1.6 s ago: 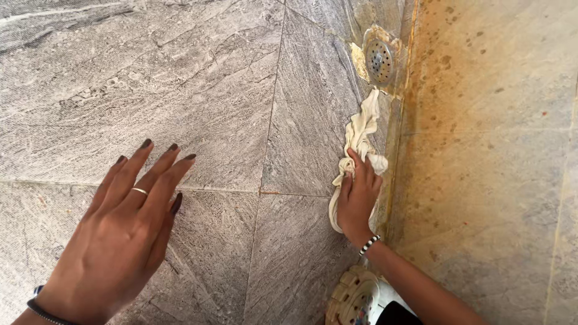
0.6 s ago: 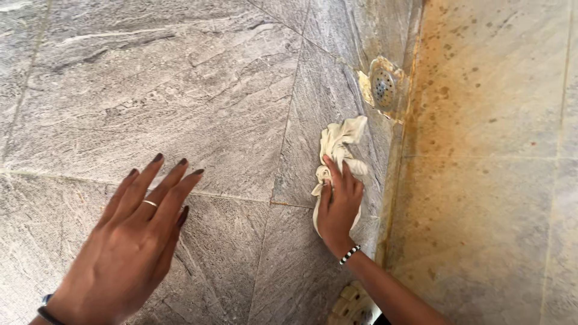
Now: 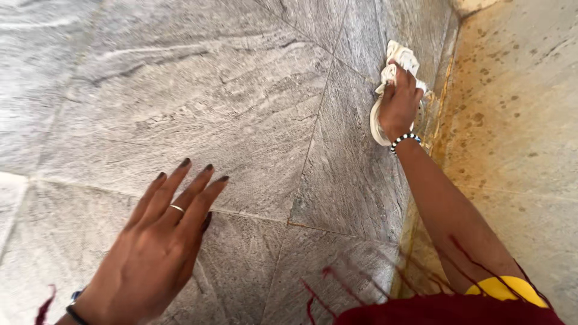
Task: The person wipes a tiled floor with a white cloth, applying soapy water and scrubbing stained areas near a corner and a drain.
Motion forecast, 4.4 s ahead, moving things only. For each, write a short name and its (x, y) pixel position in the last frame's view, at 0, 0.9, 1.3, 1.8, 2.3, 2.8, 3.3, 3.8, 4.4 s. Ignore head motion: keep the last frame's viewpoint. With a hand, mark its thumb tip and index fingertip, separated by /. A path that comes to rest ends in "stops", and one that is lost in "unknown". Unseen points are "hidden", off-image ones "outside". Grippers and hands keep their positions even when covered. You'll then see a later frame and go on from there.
white cloth: (397, 83) (372, 120) (388, 89) (329, 195) (404, 160) (384, 226) (403, 174) (399, 186) (401, 168)
left hand: (203, 219)/(217, 178) (192, 223)/(207, 182) (193, 228)/(212, 184) (196, 241)/(211, 198) (200, 239)/(215, 200) (198, 248)/(214, 205) (204, 247)/(222, 206) stops
right hand: (390, 87)/(394, 66) (365, 139)/(371, 122) (374, 99)/(386, 83) (341, 226)/(337, 203) (412, 182)/(412, 162) (369, 255)/(386, 227) (399, 193)/(405, 166) (389, 207)/(405, 192) (391, 182)/(402, 163)

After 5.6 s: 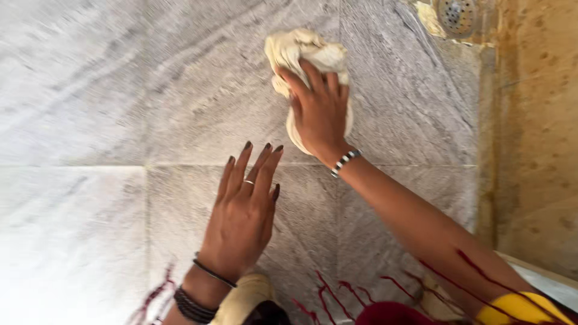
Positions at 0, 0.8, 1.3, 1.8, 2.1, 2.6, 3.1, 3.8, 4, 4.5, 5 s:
white cloth: (309, 77) (257, 144) (215, 128) (191, 141) (169, 126) (191, 149) (173, 127) (210, 166) (208, 169) (150, 134) (200, 178)
left hand: (273, 192)/(275, 151) (212, 200)/(209, 156) (194, 210)/(181, 163) (182, 203)/(159, 167) (156, 173)/(139, 152) (196, 208)/(183, 201) (159, 170)/(150, 165) (227, 219)/(216, 210) (217, 230)/(211, 221) (161, 196)/(113, 160) (210, 245)/(189, 206)
right hand: (293, 97)/(279, 69) (243, 183)/(221, 161) (206, 166)/(183, 150) (179, 181)/(157, 159) (153, 158)/(129, 137) (195, 203)/(165, 178) (165, 160)/(131, 138) (231, 211)/(196, 198) (222, 214)/(190, 199) (145, 173)/(117, 154) (205, 230)/(186, 209)

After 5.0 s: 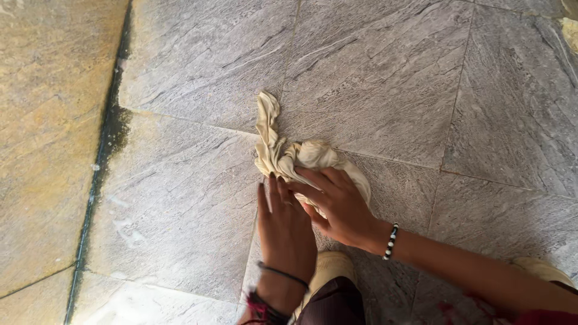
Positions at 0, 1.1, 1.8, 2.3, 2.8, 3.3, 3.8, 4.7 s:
white cloth: (303, 159) (304, 176) (262, 111) (265, 171) (196, 228) (214, 123) (305, 188) (260, 132)
left hand: (302, 219)/(289, 183) (310, 229)/(297, 223) (263, 152)/(250, 137) (271, 217)/(248, 203) (207, 286)/(181, 267) (224, 167)/(203, 139) (327, 256)/(299, 219) (258, 176)/(254, 164)
right hand: (301, 204)/(289, 182) (316, 228)/(293, 207) (269, 147)/(248, 133) (276, 204)/(241, 198) (202, 260)/(178, 267) (221, 149)/(200, 144) (326, 214)/(298, 213) (275, 163)/(248, 150)

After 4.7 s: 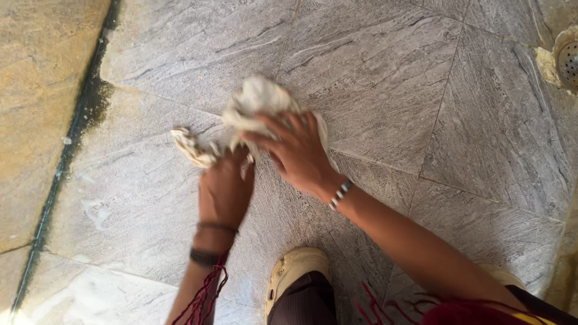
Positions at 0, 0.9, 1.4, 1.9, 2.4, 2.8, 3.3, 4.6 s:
white cloth: (257, 119) (252, 89) (282, 179) (248, 96) (280, 167) (258, 101) (283, 146) (322, 134)
left hand: (251, 163)/(247, 151) (240, 134)/(237, 106) (283, 243)/(270, 207) (246, 135)/(232, 114) (284, 222)/(270, 193) (258, 137)/(243, 110) (275, 193)/(267, 162) (317, 172)/(308, 138)
right hand: (268, 153)/(243, 136) (263, 110)/(240, 102) (301, 210)/(276, 205) (253, 114)/(234, 110) (297, 197)/(273, 187) (269, 114)/(247, 109) (292, 174)/(274, 161) (326, 155)/(315, 138)

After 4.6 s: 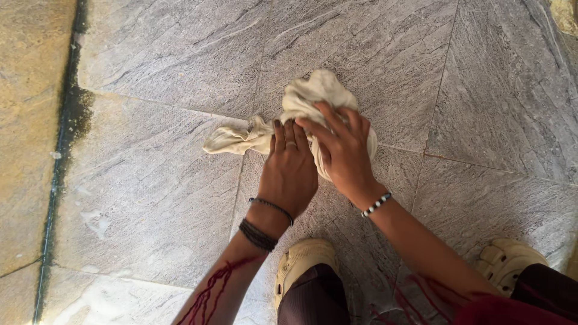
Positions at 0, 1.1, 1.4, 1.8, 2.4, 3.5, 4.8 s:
white cloth: (309, 116) (254, 133) (222, 85) (251, 144) (225, 108) (192, 104) (216, 145)
left hand: (308, 156)/(295, 122) (273, 171)/(240, 152) (230, 117)/(199, 103) (263, 188)/(236, 166) (230, 142)/(207, 125) (192, 135)/(182, 133) (228, 180)/(210, 172)
right hand: (316, 138)/(302, 121) (268, 151)/(242, 151) (222, 101)/(201, 97) (265, 167)/(243, 163) (227, 123)/(209, 118) (200, 124)/(178, 128) (234, 178)/(214, 174)

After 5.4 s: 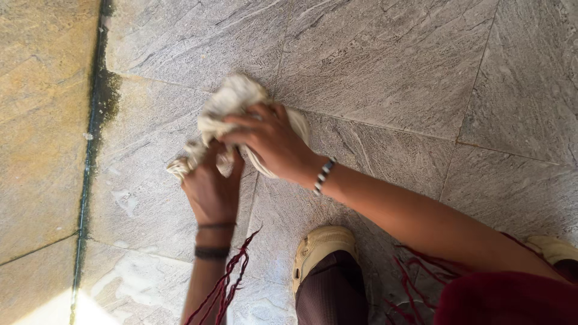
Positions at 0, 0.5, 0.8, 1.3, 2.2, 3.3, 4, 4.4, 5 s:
white cloth: (235, 122) (244, 122) (259, 146) (241, 84) (245, 83) (230, 76) (261, 133) (229, 77) (265, 145)
left hand: (237, 152)/(224, 142) (252, 152)/(230, 139) (265, 174)/(248, 159) (237, 112)/(222, 100) (239, 119)/(226, 108) (228, 112)/(210, 92) (258, 172)/(253, 152) (221, 115)/(212, 90) (262, 190)/(258, 160)
right hand: (240, 143)/(227, 143) (257, 151)/(239, 145) (278, 170)/(256, 166) (247, 108)/(228, 98) (265, 108)/(229, 87) (255, 90)/(223, 76) (295, 158)/(260, 143) (250, 96)/(221, 79) (303, 167)/(264, 154)

